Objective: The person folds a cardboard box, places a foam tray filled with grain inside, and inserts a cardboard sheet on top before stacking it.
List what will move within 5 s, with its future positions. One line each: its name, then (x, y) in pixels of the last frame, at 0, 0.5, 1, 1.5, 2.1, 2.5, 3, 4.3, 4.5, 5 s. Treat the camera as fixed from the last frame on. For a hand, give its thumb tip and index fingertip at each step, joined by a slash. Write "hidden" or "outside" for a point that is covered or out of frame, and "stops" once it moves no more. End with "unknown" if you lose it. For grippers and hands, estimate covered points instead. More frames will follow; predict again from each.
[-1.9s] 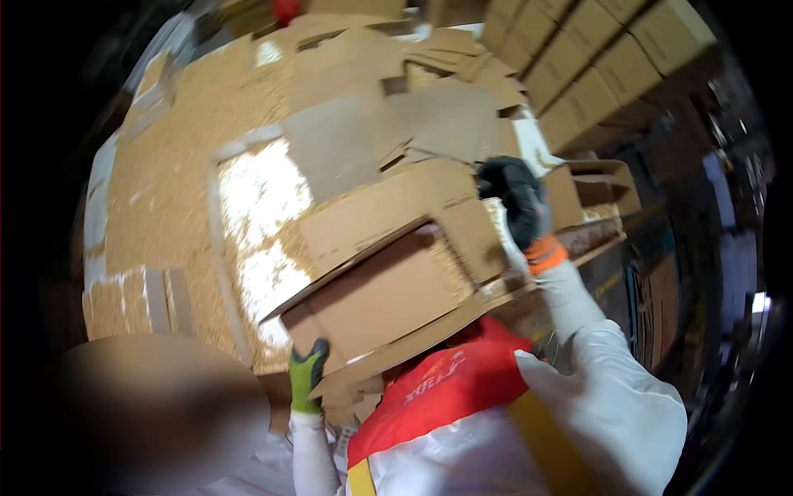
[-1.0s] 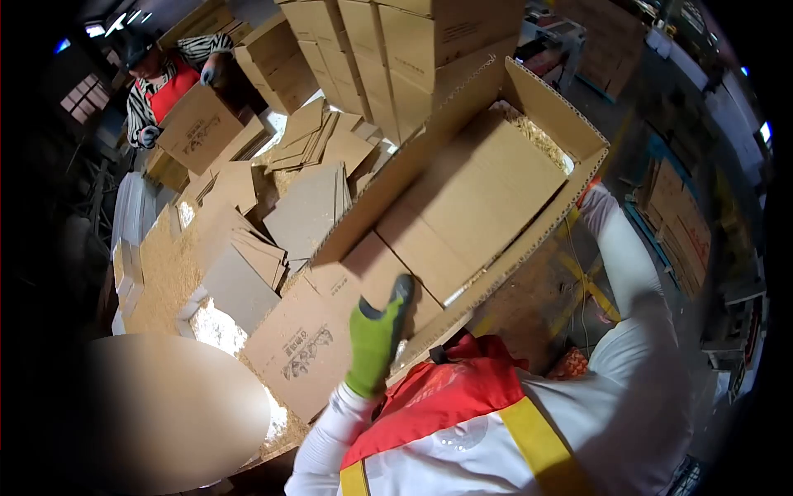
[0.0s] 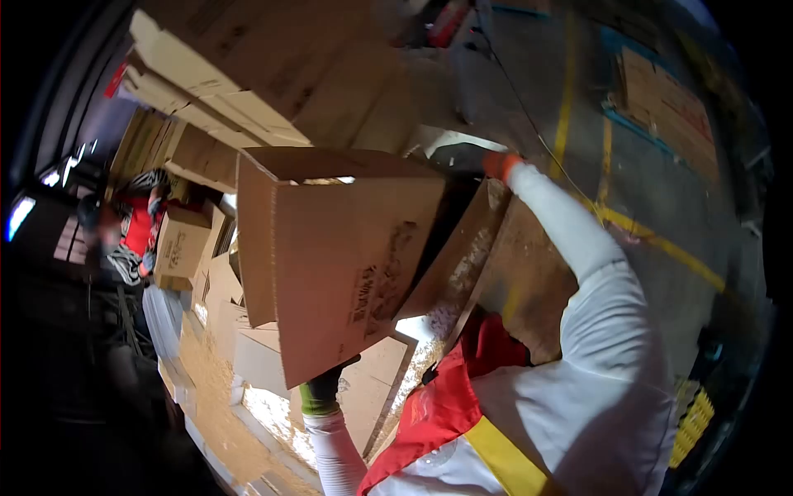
brown printed cardboard box: (341, 254) (363, 234) (342, 251) (361, 241) (337, 279) stops
brown printed cardboard box: (365, 384) (365, 384) (365, 384) (365, 384) (358, 372) (350, 386) (319, 419) stops
left hand: (358, 356)/(331, 330) (334, 317)/(327, 303) (287, 275)/(321, 296) (384, 305)/(365, 289) (327, 436)/(308, 439) (335, 462)/(321, 460) (281, 495)/(266, 485) outside outside outside/(277, 494)
right hand: (441, 177)/(429, 167) (464, 175)/(451, 160) (463, 172)/(456, 159) (478, 173)/(476, 162) (449, 322)/(450, 309) (355, 392)/(358, 364) (284, 436)/(278, 409) (258, 402)/(242, 382) (257, 404)/(243, 377) (302, 469)/(286, 460)

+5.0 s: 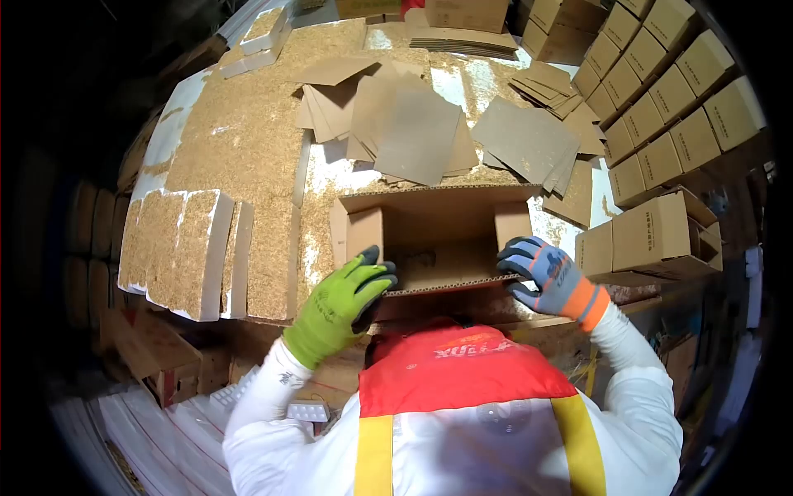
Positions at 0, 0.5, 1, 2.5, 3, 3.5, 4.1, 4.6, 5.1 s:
brown printed cardboard box: (436, 242) (438, 240) (446, 278) (385, 227) (406, 226) (412, 226) (416, 250) (421, 256) (405, 231)
left hand: (375, 301)/(390, 280) (380, 251)/(322, 219) (374, 298)/(341, 271) (261, 221)/(291, 230) (322, 253)/(305, 226) (342, 291)/(320, 245) (365, 280)/(327, 262) (356, 278)/(344, 270) (349, 326)/(316, 275)
right hand: (509, 292)/(508, 263) (489, 231)/(489, 179) (533, 244)/(525, 265) (459, 256)/(471, 226) (482, 238)/(500, 192) (488, 243)/(494, 207) (461, 214)/(484, 167) (480, 229)/(491, 210) (483, 278)/(478, 245)

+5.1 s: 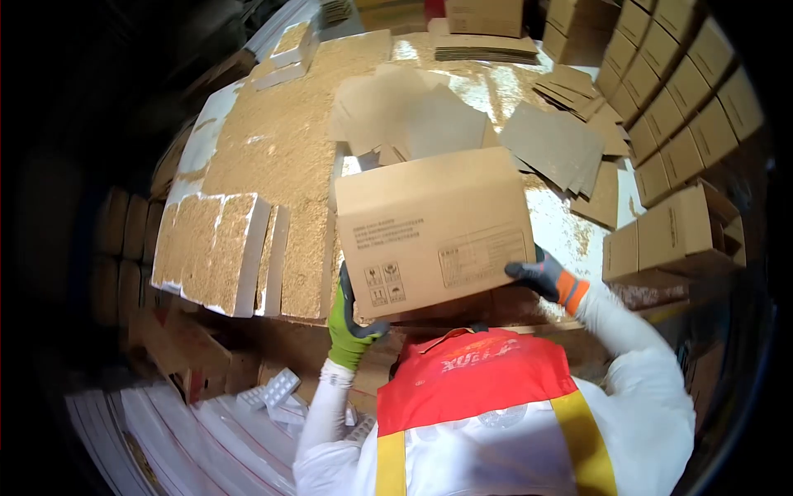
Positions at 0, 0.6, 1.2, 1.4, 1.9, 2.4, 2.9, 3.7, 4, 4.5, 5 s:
brown printed cardboard box: (436, 233) (444, 282) (434, 274) (445, 263) (386, 283) (391, 264) (351, 283) (410, 300) (400, 271) (366, 270) (367, 252)
white foam tray of grain: (239, 254) (239, 254) (239, 254) (239, 254) (238, 258) (241, 259) (439, 252) (435, 250) (419, 262) (377, 258) (377, 258)
white foam tray of grain: (271, 260) (271, 260) (271, 260) (271, 260) (271, 260) (271, 260) (271, 260) (271, 260) (271, 260) (271, 260) (260, 228)
left hand: (379, 318)/(349, 270) (408, 292)/(376, 299) (376, 285)/(342, 267) (371, 283)/(342, 264) (371, 274)/(345, 261) (367, 268)/(345, 255) (354, 277)/(350, 255) (342, 268)/(351, 260) (360, 277)/(350, 257) (328, 277)/(309, 263) (259, 301)/(240, 294)
right hand: (510, 275)/(505, 243) (507, 300)/(499, 281) (497, 251)/(522, 196) (520, 238)/(515, 218) (230, 209)/(246, 199) (253, 217)/(271, 194) (531, 231)/(523, 203) (501, 223)/(514, 212) (514, 233)/(527, 227) (281, 213)/(291, 195) (283, 154)/(304, 148)

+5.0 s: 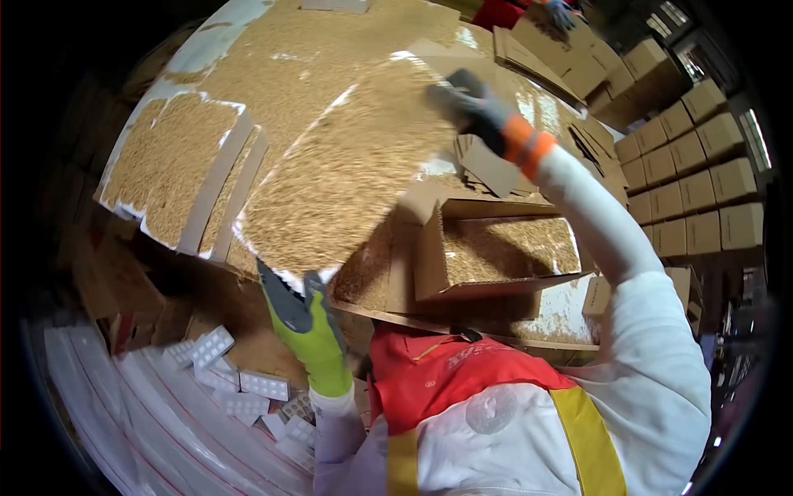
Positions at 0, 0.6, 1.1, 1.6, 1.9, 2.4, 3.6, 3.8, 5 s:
brown printed cardboard box: (496, 252) (496, 252) (463, 284) (511, 262) (497, 260) (510, 275) stops
white foam tray of grain: (344, 171) (578, 256) (573, 266) (542, 281) stops
grey-brown cardboard sheet: (493, 167) (493, 167) (493, 167) (493, 167) (514, 149) (494, 123) (520, 231) (520, 244) (497, 284)
left hand: (311, 278)/(270, 259) (479, 285)/(465, 229) (452, 267)/(458, 220) (464, 234)/(465, 201) (511, 169)/(497, 129) (501, 143)/(491, 109) (513, 233)/(513, 230) (517, 259)/(527, 248) (481, 315)/(508, 263)
right hand: (437, 94)/(441, 98) (637, 268)/(642, 260) (635, 272)/(640, 262) (560, 288)/(566, 258) (539, 271)/(537, 257) (616, 278)/(626, 256) (593, 246)/(603, 226) (584, 260)/(592, 246) (563, 289)/(547, 269)

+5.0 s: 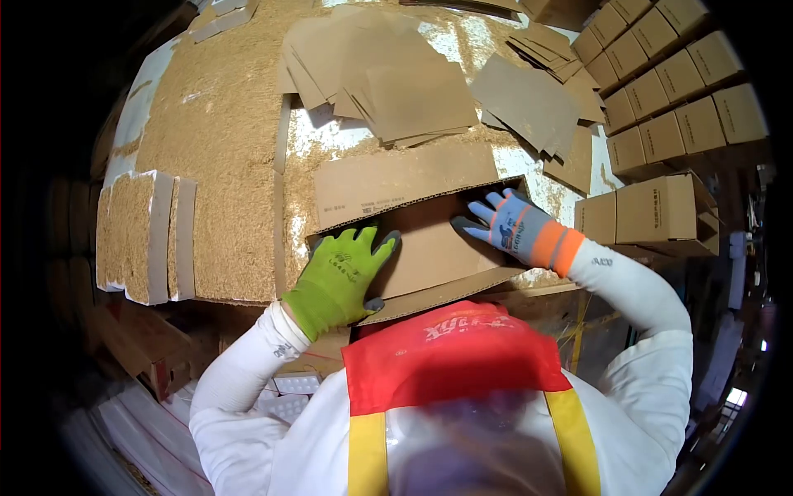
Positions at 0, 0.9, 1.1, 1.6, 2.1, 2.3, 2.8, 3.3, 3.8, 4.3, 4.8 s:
brown printed cardboard box: (421, 252) (421, 252) (421, 252) (421, 240) (397, 247) (479, 223) (757, 240) (749, 234) (726, 219) (710, 209) (710, 209)
brown printed cardboard box: (403, 180) (403, 180) (403, 180) (403, 180) (403, 180) (403, 180) (403, 180) (403, 180) (403, 180) (403, 180) (411, 216)
grey-brown cardboard sheet: (428, 248) (438, 223) (431, 240) (405, 245) (379, 253) (390, 222) (715, 169) (699, 136) hidden hidden hidden
left hand: (378, 299)/(394, 235) (379, 278)/(397, 243) (371, 296)/(396, 271) (358, 276)/(330, 243) (321, 273)/(314, 262) (412, 222)/(391, 202) (741, 242)/(724, 226) (723, 245)/(719, 228) (670, 185)/(667, 162) (518, 222)/(509, 204) (331, 235)/(326, 234)
right hand: (501, 240)/(470, 221) (501, 212)/(490, 202) (485, 231)/(476, 225) (453, 261)/(425, 230) (495, 215)/(491, 201) (557, 192)/(544, 175) (757, 214)/(750, 202) (731, 231)/(723, 219) (708, 245)/(702, 232) (642, 281)/(636, 272) (486, 206)/(503, 199)

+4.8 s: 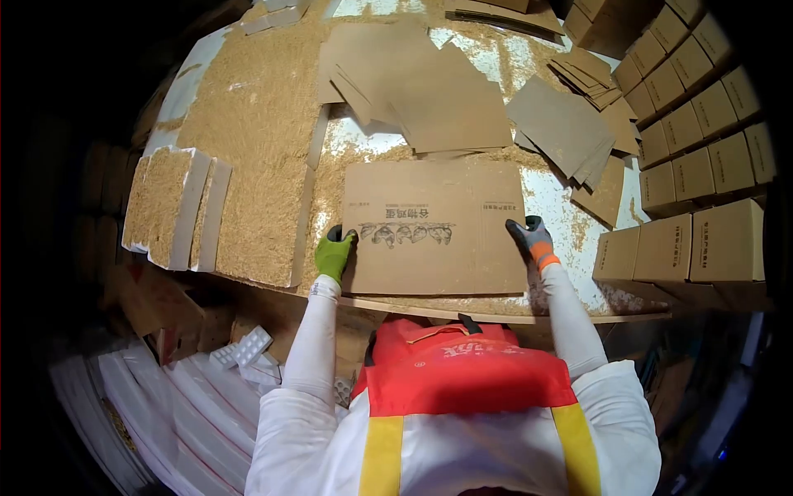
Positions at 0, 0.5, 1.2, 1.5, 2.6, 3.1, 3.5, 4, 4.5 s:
brown printed cardboard box: (434, 227) (448, 220) (441, 218) (442, 208) (437, 190) (420, 204) (435, 207) (436, 207) (428, 201)
left hand: (353, 234)/(349, 233) (353, 228)/(353, 218) (344, 235)/(340, 215) (333, 227)/(323, 205) (404, 269)/(404, 233) (395, 319)/(384, 307) (307, 270)/(300, 249) (318, 244)/(341, 227) (288, 264)/(347, 255)
right hand: (508, 226)/(526, 222) (519, 235)/(524, 221) (512, 229)/(519, 212) (518, 222)/(529, 201) (455, 184)/(459, 150) (419, 176)/(413, 152) (387, 198)/(386, 169) (508, 277)/(517, 219) (473, 286)/(467, 235)

